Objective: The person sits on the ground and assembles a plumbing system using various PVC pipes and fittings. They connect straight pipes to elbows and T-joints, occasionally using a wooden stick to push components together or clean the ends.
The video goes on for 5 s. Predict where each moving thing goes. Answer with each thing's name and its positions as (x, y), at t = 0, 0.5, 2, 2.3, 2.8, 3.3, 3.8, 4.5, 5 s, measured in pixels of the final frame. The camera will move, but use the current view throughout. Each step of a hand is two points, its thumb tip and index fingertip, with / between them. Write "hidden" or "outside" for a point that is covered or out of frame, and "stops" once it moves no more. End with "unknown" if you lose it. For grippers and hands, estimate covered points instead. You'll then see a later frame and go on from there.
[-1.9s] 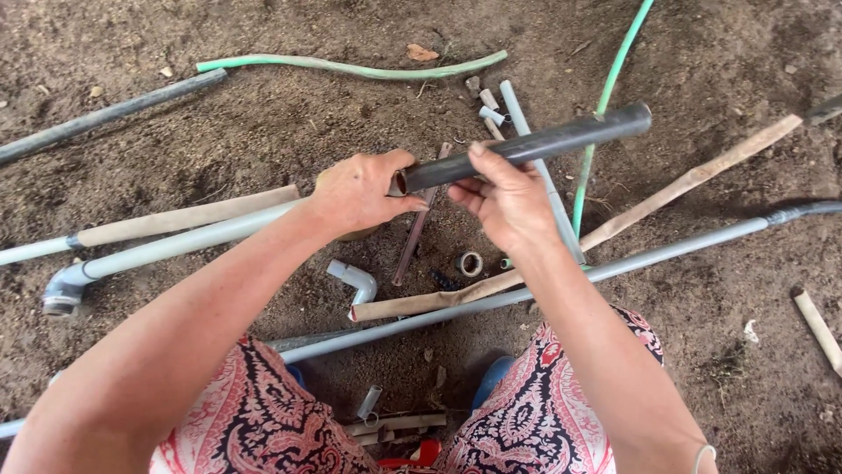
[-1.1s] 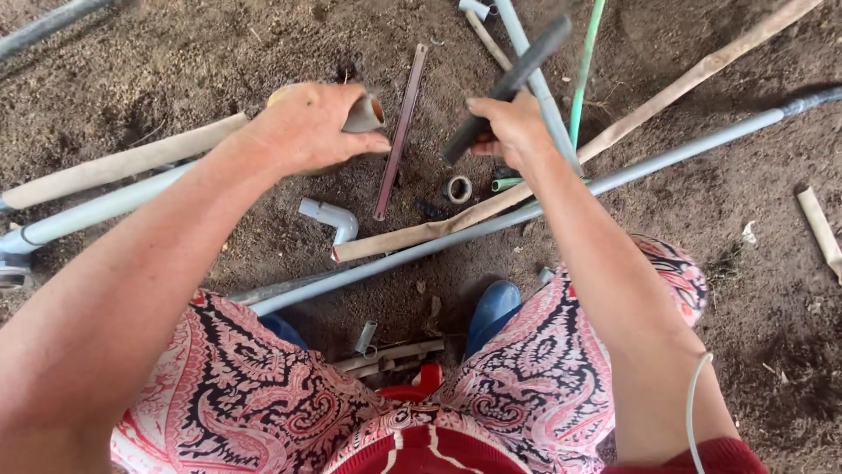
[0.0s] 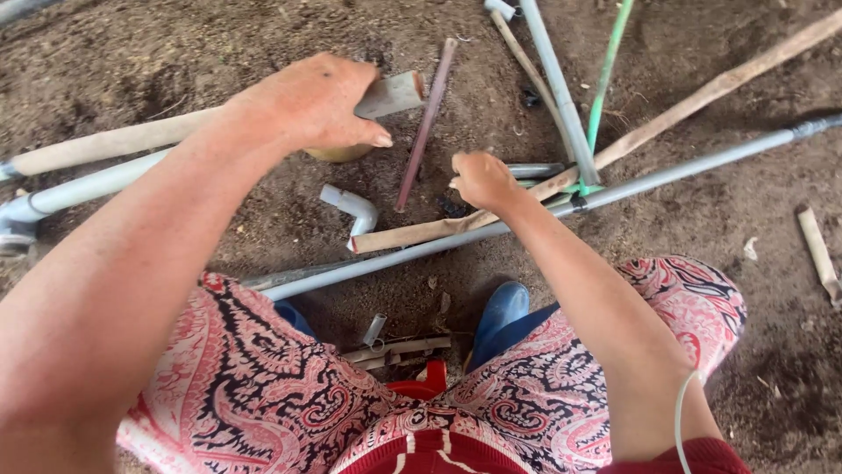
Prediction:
gray PVC elbow fitting: (359, 208) (348, 204) (493, 109) (488, 115) (505, 100) (527, 89) (514, 84) (507, 84) (538, 94)
long light gray PVC pipe with elbow end: (138, 170) (147, 170) (165, 157) (168, 161) (181, 163) (184, 166) (181, 170) (188, 154) (184, 160)
left hand: (385, 142)/(367, 103) (396, 143)/(371, 107) (366, 109)/(359, 97) (373, 121)/(372, 97) (397, 138)/(389, 111) (396, 140)/(387, 107) (406, 142)/(396, 112) (394, 135)/(388, 106) (409, 136)/(402, 108)
right hand: (461, 177)/(465, 186) (363, 216)/(370, 201) (464, 115)/(476, 79) (475, 129)/(478, 81) (490, 111)/(500, 62) (503, 97)/(519, 55) (505, 94)/(521, 43) (484, 93)/(512, 29) (489, 123)/(489, 78)

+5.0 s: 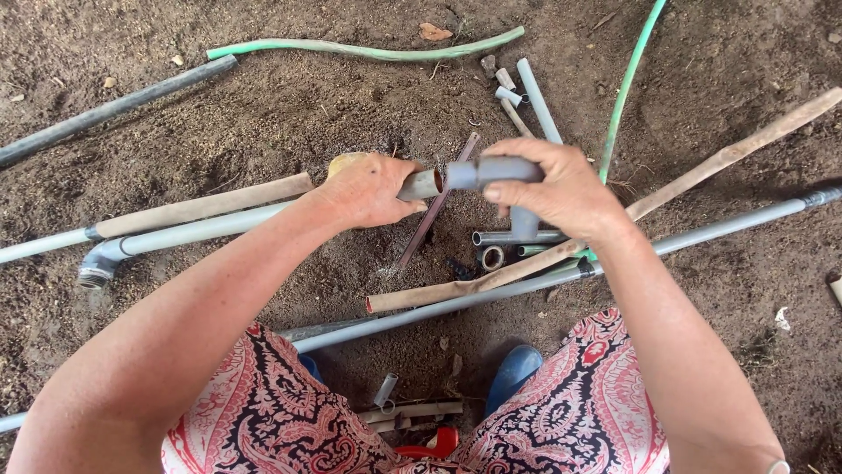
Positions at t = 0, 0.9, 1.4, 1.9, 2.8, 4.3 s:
gray PVC elbow fitting: (517, 172) (506, 185) (508, 175) (496, 184) (446, 234) (446, 234)
long light gray PVC pipe with elbow end: (234, 224) (258, 225) (251, 217) (242, 230) (220, 227) (346, 235)
left hand: (421, 205)/(416, 183) (426, 224)/(418, 203) (432, 206)/(426, 181) (424, 235)/(414, 213) (397, 211)/(387, 183) (327, 331)/(348, 280)
right hand: (486, 195)/(486, 159) (470, 198)/(473, 178) (475, 192)/(476, 168) (463, 191)/(467, 177) (443, 202)/(456, 160) (592, 214)/(594, 208)

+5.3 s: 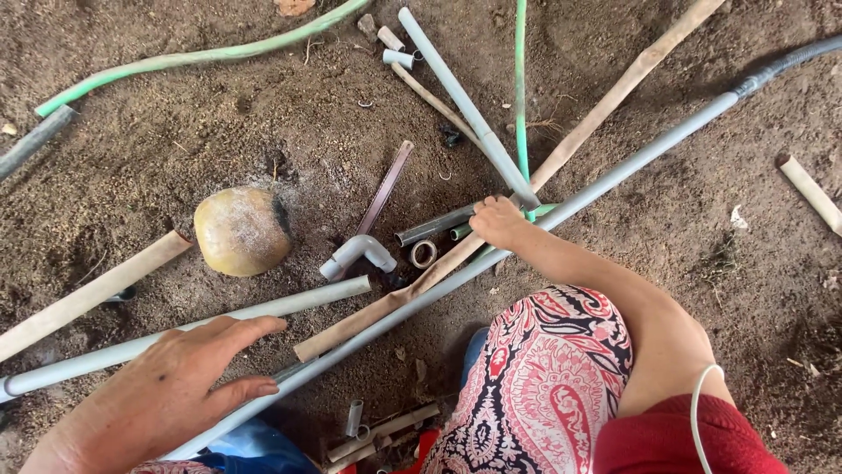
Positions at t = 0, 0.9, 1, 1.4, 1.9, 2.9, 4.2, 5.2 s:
long flattened tan hose: (513, 204) (498, 183) (483, 191) (457, 216) (382, 266) (266, 60) hidden hidden
left hand: (272, 386)/(281, 326) (294, 352)/(294, 285) (293, 348)/(291, 286) (252, 356)/(261, 292) (175, 411)/(191, 328) (313, 251)/(322, 244) (376, 152)/(377, 182) (367, 163)/(350, 187)
right hand: (488, 236)/(491, 231) (485, 198)/(482, 197) (474, 194)/(481, 198) (486, 199)/(488, 202) (501, 177)/(491, 180) (428, 53)/(441, 70) (351, 69)/(367, 95) (327, 21)/(343, 52)

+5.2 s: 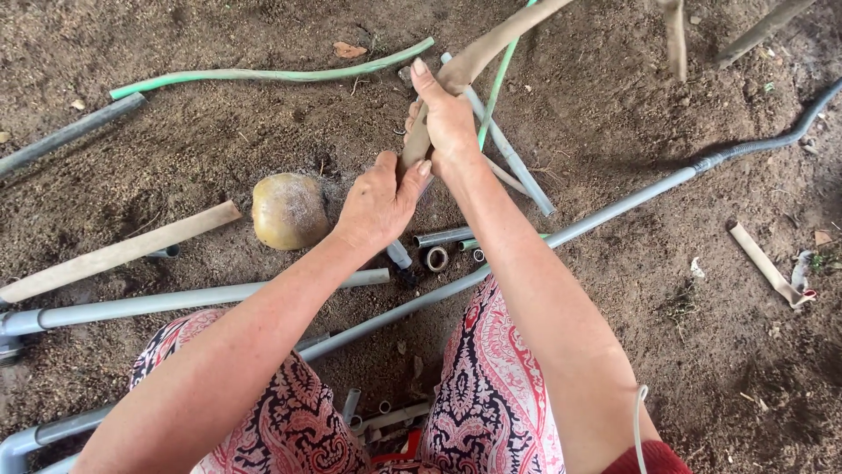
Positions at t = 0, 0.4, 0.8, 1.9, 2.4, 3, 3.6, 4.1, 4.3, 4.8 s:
long flattened tan hose: (480, 55) (477, 57) (488, 53) (525, 45) (526, 40) (480, 61) (459, 55) (484, 75) (466, 65) (457, 61)
left hand: (425, 165)/(403, 184) (421, 171)/(406, 185) (421, 177)/(412, 198) (414, 186)/(406, 175) (427, 146)/(402, 107) (389, 127)/(368, 109) (390, 120)/(382, 119) (358, 128)/(348, 117) (366, 134)/(355, 122) (376, 139)/(364, 132)
right hand: (415, 63)/(416, 86) (403, 69)/(415, 110) (465, 38)/(441, 71) (472, 39)/(474, 53) (457, 44)/(470, 87) (390, 59)/(408, 83) (383, 59)/(396, 86) (406, 61)/(423, 81) (361, 76)/(386, 93) (362, 81)/(381, 100)

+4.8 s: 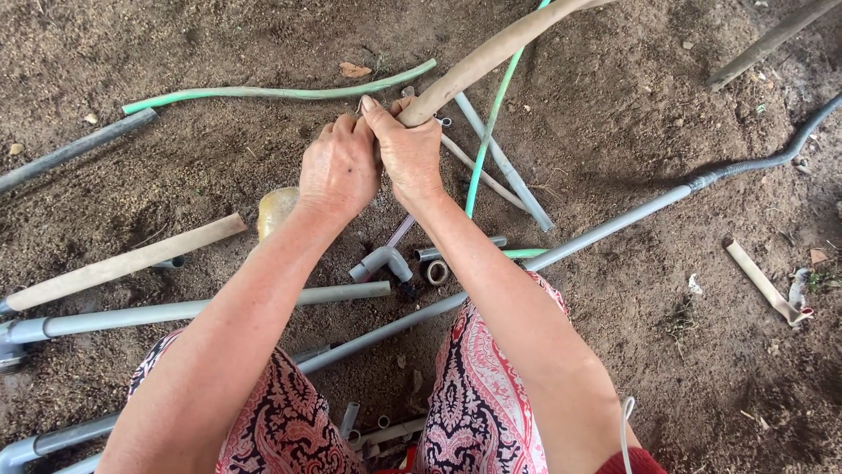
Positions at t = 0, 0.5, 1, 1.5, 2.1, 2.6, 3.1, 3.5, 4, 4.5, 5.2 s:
long flattened tan hose: (454, 83) (476, 92) (461, 87) (453, 92) (389, 132) (391, 165) (358, 168) (342, 160) (325, 166) (367, 169) (383, 151)
left hand: (376, 155)/(365, 147) (362, 160)/(345, 149) (376, 153)/(362, 146) (370, 156)/(364, 153) (358, 153)/(355, 146) (359, 194)/(366, 166) (341, 193)/(331, 193) (327, 183)/(318, 188) (308, 191)/(298, 184) (357, 203)/(351, 195) (387, 181)/(367, 166)
right hand: (363, 100)/(381, 118) (418, 71)/(421, 92) (363, 99)/(389, 115) (365, 111)/(382, 120) (437, 67)/(432, 86) (463, 80)/(485, 81) (488, 80)/(500, 76) (502, 65)/(503, 77) (502, 75)/(514, 76) (417, 84)/(437, 102) (385, 109)/(400, 115)

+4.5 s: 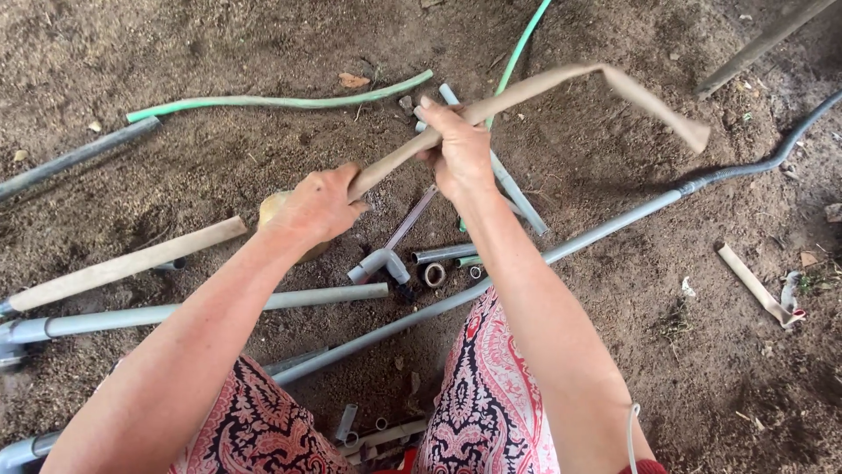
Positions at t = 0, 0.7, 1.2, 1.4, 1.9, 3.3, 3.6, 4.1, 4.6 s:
long flattened tan hose: (371, 176) (386, 159) (381, 152) (379, 149) (398, 137) (417, 127) (418, 128) (416, 126) (387, 148)
left hand: (361, 209)/(355, 201) (390, 187)/(371, 174) (379, 168)/(370, 161) (378, 166)/(367, 157) (374, 160)/(368, 170) (389, 170)/(382, 179) (390, 170)/(382, 179) (389, 163)/(377, 175) (384, 166)/(376, 165)
right hand: (419, 96)/(438, 113) (389, 120)/(402, 125) (378, 151)/(384, 129) (373, 147)/(383, 130) (368, 137)/(385, 136) (384, 129)/(391, 138) (389, 124)/(396, 139) (393, 120)/(398, 132) (388, 135)/(392, 125)

